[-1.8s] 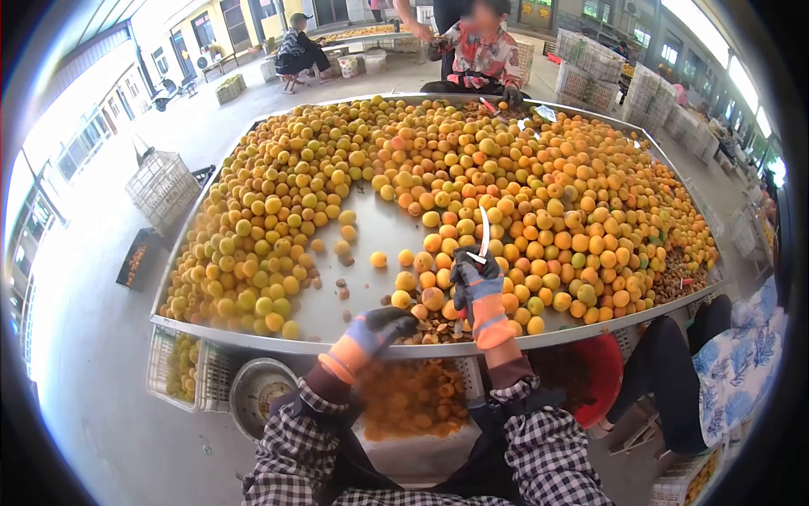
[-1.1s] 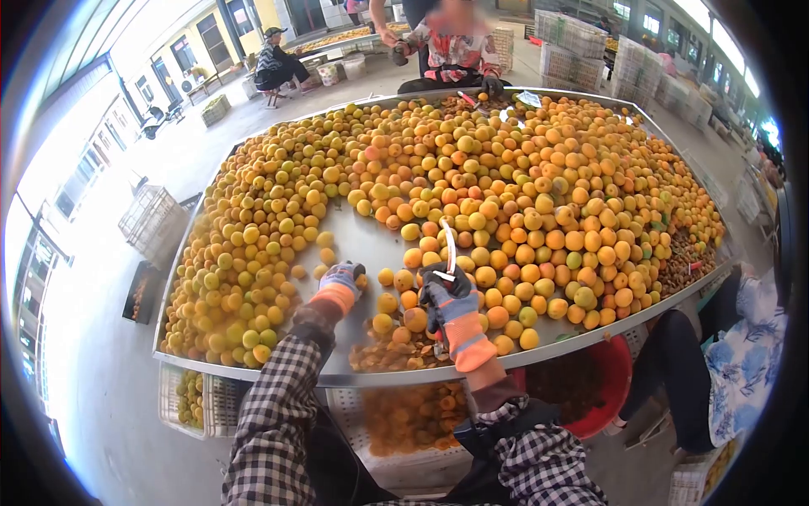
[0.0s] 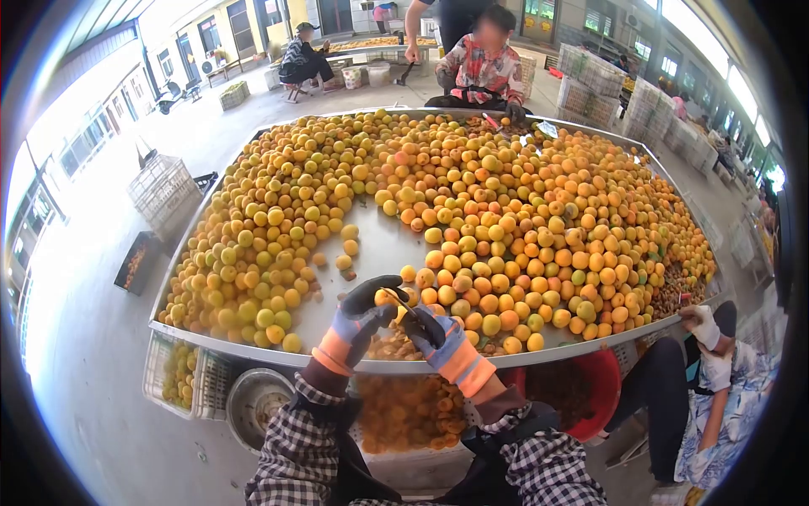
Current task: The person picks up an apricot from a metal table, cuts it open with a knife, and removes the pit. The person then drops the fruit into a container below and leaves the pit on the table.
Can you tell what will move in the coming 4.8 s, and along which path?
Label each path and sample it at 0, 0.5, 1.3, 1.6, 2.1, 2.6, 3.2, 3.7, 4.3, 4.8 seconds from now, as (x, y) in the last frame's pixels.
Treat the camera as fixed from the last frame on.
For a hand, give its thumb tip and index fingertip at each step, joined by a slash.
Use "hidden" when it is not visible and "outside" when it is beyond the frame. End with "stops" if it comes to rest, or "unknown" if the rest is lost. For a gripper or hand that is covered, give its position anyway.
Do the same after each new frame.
curved knife with red handle: (402, 304) (404, 312) (408, 309) (408, 306) (407, 301) (407, 297) (413, 299) (418, 302) (428, 292) (424, 314)
yellow-orange apricot: (386, 299) (394, 306) (412, 309) (417, 309) (422, 309) (416, 304) (409, 306) (417, 310) (423, 305) (416, 308)
left hand: (395, 306)/(400, 283) (400, 315)/(406, 296) (404, 314)/(409, 297) (410, 313)/(415, 296) (415, 309)/(421, 299) (413, 302)/(431, 303) (403, 301)/(421, 314) (422, 313)/(423, 310) (416, 313)/(426, 313) (416, 313)/(422, 301)
right hand: (412, 335)/(408, 318) (405, 339)/(404, 325) (404, 340)/(404, 326) (408, 337)/(406, 313) (409, 335)/(408, 315) (402, 333)/(408, 312) (403, 343)/(411, 315) (415, 331)/(421, 303) (423, 327)/(428, 292) (422, 323)/(426, 294)

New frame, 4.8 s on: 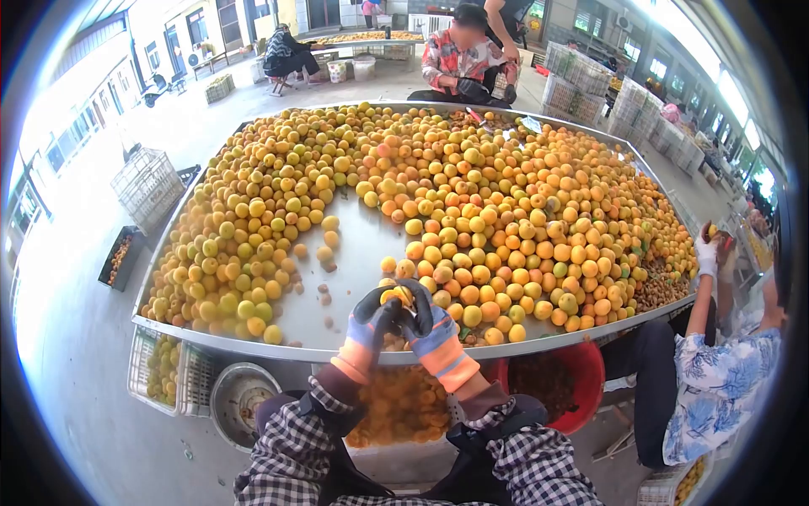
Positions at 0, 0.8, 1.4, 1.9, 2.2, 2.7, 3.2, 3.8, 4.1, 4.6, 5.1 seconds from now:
curved knife with red handle: (404, 304) (432, 284) (472, 269) (490, 270) (493, 266) (493, 268) (495, 277) hidden hidden hidden (398, 281)
yellow-orange apricot: (396, 297) (400, 301) (404, 313) (415, 326) (418, 328) (420, 326) hidden hidden hidden hidden hidden
left hand: (396, 302)/(402, 291) (406, 308)/(408, 287) (408, 320)/(414, 299) (423, 335)/(429, 322) (428, 337)/(431, 322) (427, 334)/(427, 317) (417, 325)/(416, 316) (400, 352)/(404, 346) (372, 324)/(374, 315) (359, 313)/(359, 304) (381, 311)/(380, 291)
right hand: (402, 313)/(406, 283) (413, 304)/(415, 293) (443, 292)/(438, 276) (462, 268)/(453, 259) (462, 270)/(454, 257) (481, 260)/(467, 257) (485, 265)/(468, 269) (425, 292)/(429, 285) (412, 298)/(419, 282) (381, 302)/(386, 287) (383, 309)/(384, 294)

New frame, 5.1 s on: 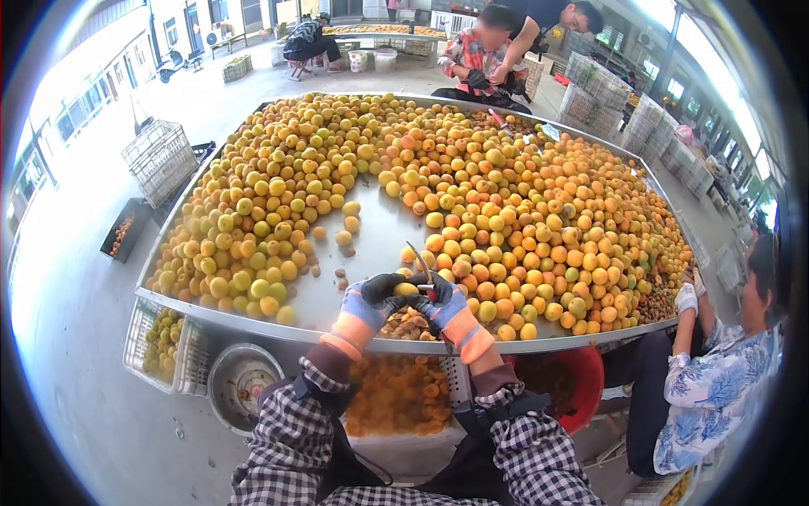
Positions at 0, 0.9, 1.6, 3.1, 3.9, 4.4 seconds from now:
curved knife with red handle: (425, 269) hidden (441, 285) hidden (420, 283) (403, 274)
yellow-green apricot: (406, 290) (279, 253) hidden hidden hidden hidden
brownish-orange apricot: (436, 295) (436, 295) (405, 283) stops
left hand: (406, 298)/(407, 279) (298, 266)/(286, 245) (413, 293)/(416, 274) (403, 280)/(417, 274) (413, 291)/(417, 273) (420, 289)/(423, 277)
right hand: (408, 296)/(409, 282) (447, 291)/(457, 275) (424, 300)/(432, 275) (414, 318)/(415, 300) (416, 320)/(420, 303) (409, 319)/(413, 299)

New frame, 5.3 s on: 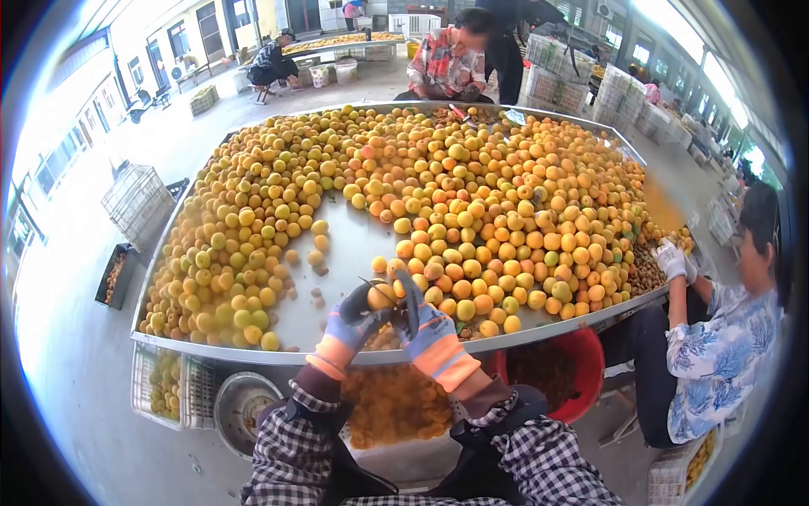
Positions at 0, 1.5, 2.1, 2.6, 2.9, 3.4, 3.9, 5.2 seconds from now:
curved knife with red handle: (386, 290) hidden hidden hidden (400, 312) (392, 294) (402, 303) (425, 276)
brownish-orange apricot: (380, 296) (377, 313) (374, 321) (374, 324) (374, 311) (392, 320) (394, 319) (372, 308)
left hand: (387, 312)/(382, 288) (384, 326)/(373, 285) (378, 334)/(381, 302) (375, 339)/(378, 305) (379, 329)/(370, 286) (395, 340)/(397, 297) (392, 328)/(395, 305) (373, 322)/(378, 310)
right hand: (392, 322)/(402, 285) (383, 341)/(379, 302) (384, 349)/(380, 321) (384, 351)/(378, 313) (388, 334)/(387, 300) (390, 337)/(389, 303) (392, 329)/(386, 303) (413, 296)/(406, 286)

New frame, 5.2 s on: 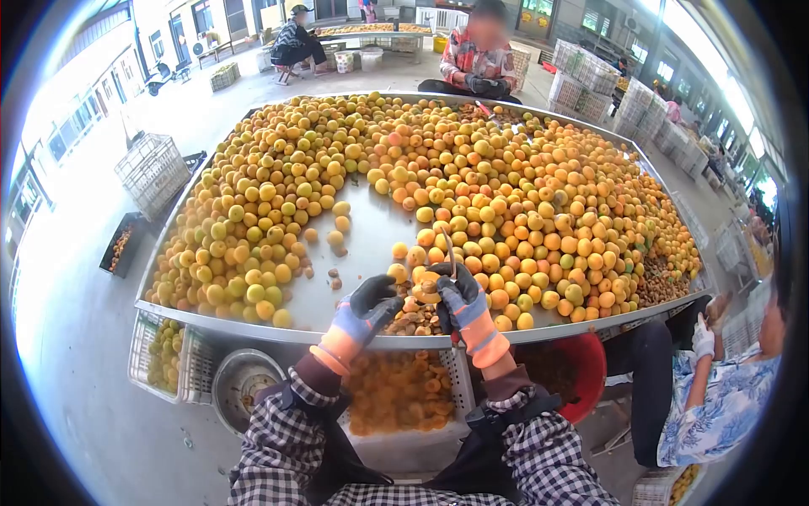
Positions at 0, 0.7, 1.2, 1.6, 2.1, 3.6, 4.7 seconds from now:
curved knife with red handle: (451, 263) (517, 258) (514, 268) (516, 252) (483, 254) (525, 257) (438, 278)
brownish-orange apricot: (396, 291) (424, 308) (434, 318) (437, 318) (444, 329) hidden hidden
left hand: (396, 305)/(400, 294) (426, 320)/(427, 299) (449, 330)/(448, 309) (449, 328)/(448, 307) (462, 340)/(463, 319) (429, 295)/(429, 290) (413, 303)/(416, 286)
right hand: (438, 282)/(431, 272) (500, 258)/(490, 244) (486, 271)/(483, 251) (496, 253)/(490, 243) (466, 266)/(457, 258) (514, 248)/(505, 247) (429, 298)/(431, 271)

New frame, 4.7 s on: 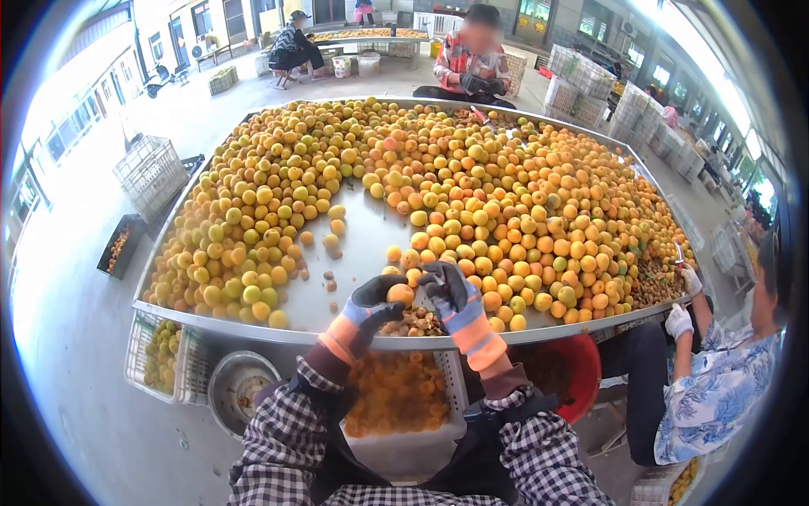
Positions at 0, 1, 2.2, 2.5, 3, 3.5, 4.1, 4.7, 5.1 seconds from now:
curved knife with red handle: (430, 278) (401, 289) (398, 280) (402, 279) (394, 278) (400, 281) (407, 286) (415, 321) (508, 258)
reddish-orange apricot: (401, 295) (395, 286) (398, 283) (406, 281) (402, 285) (396, 286) (406, 284) (382, 282) (420, 309)
left hand: (406, 302)/(409, 286) (398, 303)/(398, 273) (403, 290)/(402, 270) (399, 282)/(416, 282) (392, 275)/(413, 281) (409, 287)/(408, 272) (406, 290)/(403, 266) (388, 285)/(382, 253) (428, 319)/(429, 289)
right hand: (421, 298)/(423, 271) (408, 316)/(407, 302) (401, 313)/(407, 302) (403, 316)/(407, 300) (395, 317)/(404, 299) (398, 319)/(406, 292) (400, 312)/(414, 272) (425, 343)/(408, 313) (482, 261)/(473, 255)

